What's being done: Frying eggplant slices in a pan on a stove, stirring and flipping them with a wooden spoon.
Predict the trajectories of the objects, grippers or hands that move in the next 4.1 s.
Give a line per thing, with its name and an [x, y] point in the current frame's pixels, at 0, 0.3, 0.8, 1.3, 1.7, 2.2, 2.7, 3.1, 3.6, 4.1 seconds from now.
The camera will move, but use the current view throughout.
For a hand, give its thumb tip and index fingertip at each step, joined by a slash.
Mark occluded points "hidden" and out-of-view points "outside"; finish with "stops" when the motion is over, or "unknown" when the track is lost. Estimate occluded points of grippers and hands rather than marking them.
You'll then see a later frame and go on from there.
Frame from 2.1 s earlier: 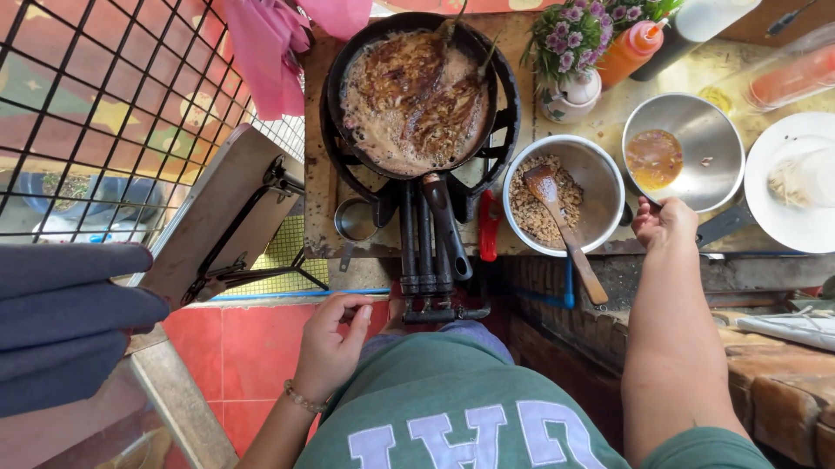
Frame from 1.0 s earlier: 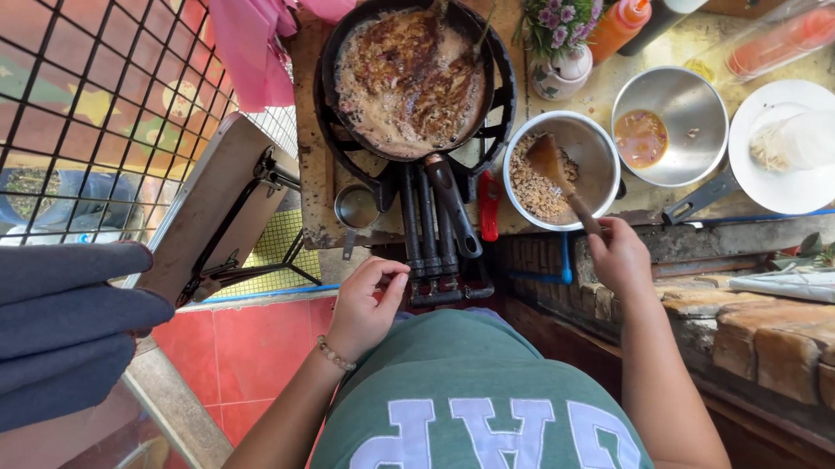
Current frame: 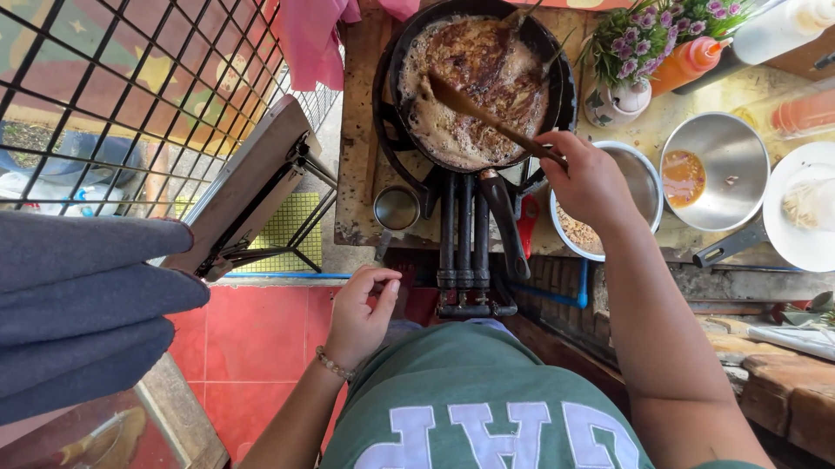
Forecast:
wooden spatula: [493, 121] [501, 94] [495, 78] [521, 87] [564, 134] [564, 126] [652, 168] [639, 273] [624, 261] [603, 239]
battered eggplant with stem: [517, 107] [517, 107] [517, 107] [517, 107] [517, 107] [517, 107] [517, 107] [512, 125] [518, 112] [515, 117]
left hand: [393, 280]/[399, 276] [399, 276]/[405, 273] [401, 278]/[407, 274] [401, 279]/[409, 275] [419, 275]/[426, 272] [427, 284]/[434, 281] [529, 141]/[527, 131] [588, 34]/[571, 21] [564, 41]/[566, 49] [510, 82]/[516, 81]
right hand: [542, 165]/[540, 142] [549, 150]/[546, 124] [530, 129]/[525, 106] [562, 144]/[559, 119] [610, 192]/[609, 172] [602, 185]/[603, 166] [679, 250]/[675, 228] [660, 349]/[653, 329] [649, 333]/[641, 313] [637, 307]/[630, 286]

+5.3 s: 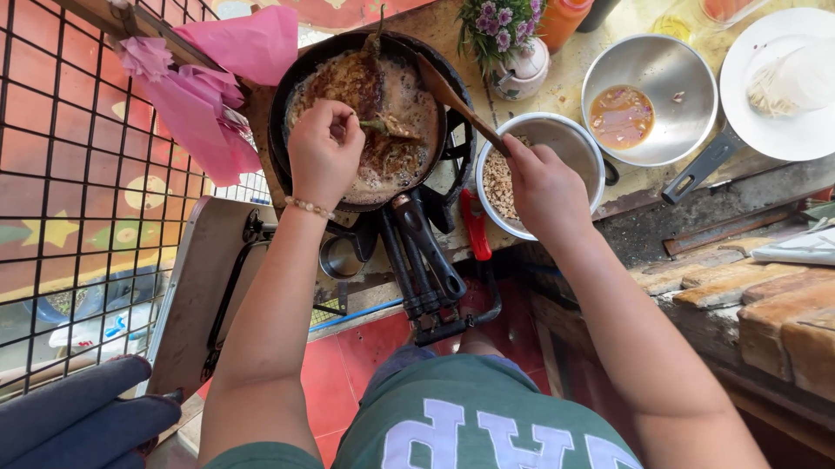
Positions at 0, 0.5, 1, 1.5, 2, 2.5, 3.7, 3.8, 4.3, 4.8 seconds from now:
steel mixing bowl: [648, 100] [648, 100] [648, 100] [648, 100] [648, 100] [650, 102] [313, 339] [257, 456] outside outside
wooden spatula: [472, 117] [466, 114] [462, 110] [584, 174] [549, 225] [549, 225] [549, 225] [549, 225] hidden hidden
left hand: [351, 119]/[353, 120] [349, 127]/[351, 126] [351, 120]/[353, 119] [422, 73]/[413, 48] [448, 263]/[453, 240] [348, 368]/[344, 348] outside outside outside outside
right hand: [511, 162]/[507, 141] [507, 138]/[499, 121] [505, 134]/[496, 120] [624, 235]/[616, 214] [629, 190]/[621, 198] [640, 169]/[643, 162] [395, 352]/[404, 355] [353, 404]/[370, 411] outside outside

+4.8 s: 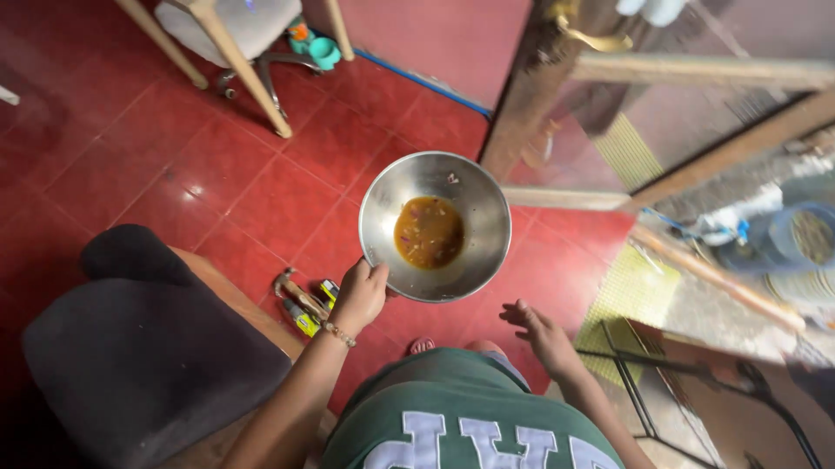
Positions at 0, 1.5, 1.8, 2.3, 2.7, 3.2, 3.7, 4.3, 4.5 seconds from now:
steel mixing bowl: [434, 227] outside outside outside outside outside outside outside outside
left hand: [386, 268]/[389, 282] outside outside outside outside outside outside outside outside
right hand: [521, 300]/[503, 307] outside/[135, 10] outside outside outside outside outside outside outside

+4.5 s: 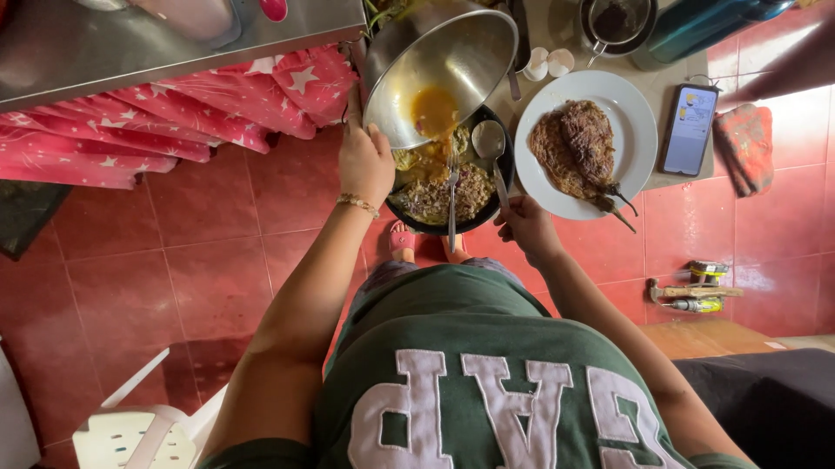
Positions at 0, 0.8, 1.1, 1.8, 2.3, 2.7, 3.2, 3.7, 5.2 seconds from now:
steel mixing bowl: [438, 78] [362, 70] [362, 62] [324, 75] [281, 124] [268, 141] [254, 130] [309, 127] hidden
black dish of eggplant and egg mixture: [447, 176] [447, 176] [447, 176] [447, 176] [444, 164] [443, 163] [446, 172] [522, 185] outside
metal spoon: [494, 160] [497, 157] [483, 151] [488, 168] [487, 172] [486, 171] [488, 180] [562, 211] outside
left hand: [368, 126]/[354, 87] [339, 150]/[335, 142] [347, 147]/[348, 142] [313, 163]/[317, 167] [276, 205]/[282, 212] [263, 220]/[270, 228] [244, 212]/[249, 221] [292, 198]/[298, 201] [756, 189]/[743, 186]
right hand: [504, 207]/[504, 209] [513, 208]/[512, 206] [514, 194]/[511, 190] [512, 208]/[508, 211] [497, 190]/[497, 195] [501, 191]/[500, 189] [503, 201]/[502, 196] [567, 247]/[569, 244] outside

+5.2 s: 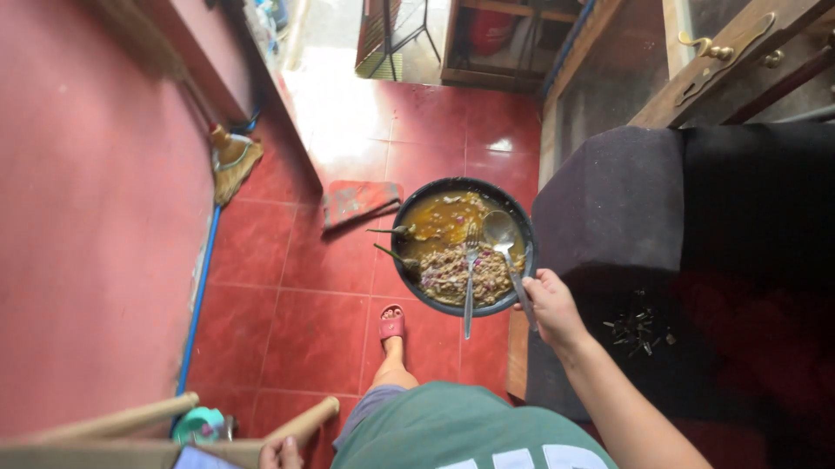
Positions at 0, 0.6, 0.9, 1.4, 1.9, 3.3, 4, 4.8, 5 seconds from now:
black dish of eggplant and egg mixture: [463, 246] [520, 74] outside outside outside outside outside stops
metal spoon: [509, 257] [550, 92] [581, 11] outside outside outside outside outside outside
left hand: [286, 436]/[285, 436] [405, 117]/[400, 120] [356, 116]/[355, 134] [391, 32]/[390, 42] outside outside outside outside outside
right hand: [525, 277]/[524, 280] [556, 106]/[554, 110] [585, 24]/[585, 28] outside outside outside outside outside outside

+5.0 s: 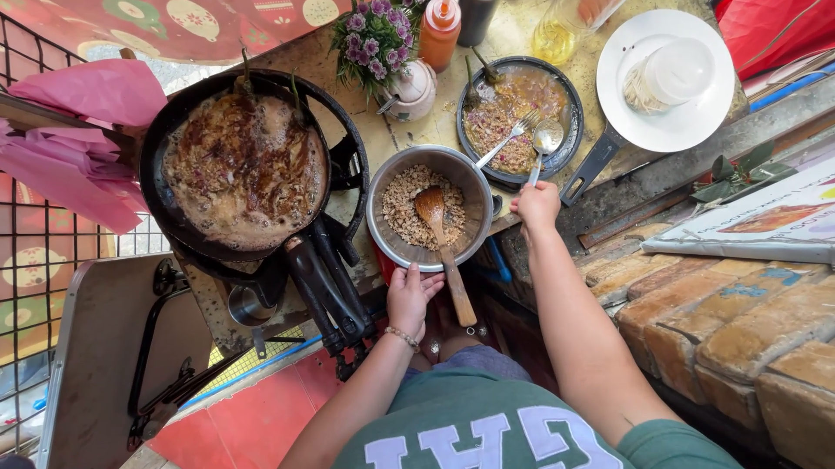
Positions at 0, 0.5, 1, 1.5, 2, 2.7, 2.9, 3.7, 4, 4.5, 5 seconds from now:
metal spoon: [541, 152] [532, 141] [436, 190] [432, 209] [447, 200] [551, 104] [560, 109] [544, 99] [545, 90] [567, 104] [557, 135]
metal fork: [505, 141] [505, 141] [505, 141] [505, 141] [505, 141] [505, 141] [505, 141] [505, 141] [505, 141] [505, 141] [523, 118]
metal pot of ground meat: [429, 208] [427, 206] [427, 206] [423, 205] [429, 195] stops
left hand: [412, 264]/[420, 267] [413, 266]/[419, 267] [413, 266]/[421, 266] [411, 264]/[419, 265] [413, 252]/[419, 254] [396, 280]/[402, 283] [395, 283]/[402, 287] [394, 288]/[402, 292] [394, 289]/[403, 293] [419, 292]/[423, 300] [514, 141]/[510, 138]
right hand: [529, 184]/[534, 185] [538, 194]/[536, 187] [460, 205]/[462, 206] [468, 220]/[461, 219] [491, 216]/[482, 212] [572, 136]/[565, 135] [577, 139]/[574, 133] [568, 133]/[558, 131] [569, 124]/[561, 119] [580, 145]/[572, 141] [567, 177]/[564, 170]

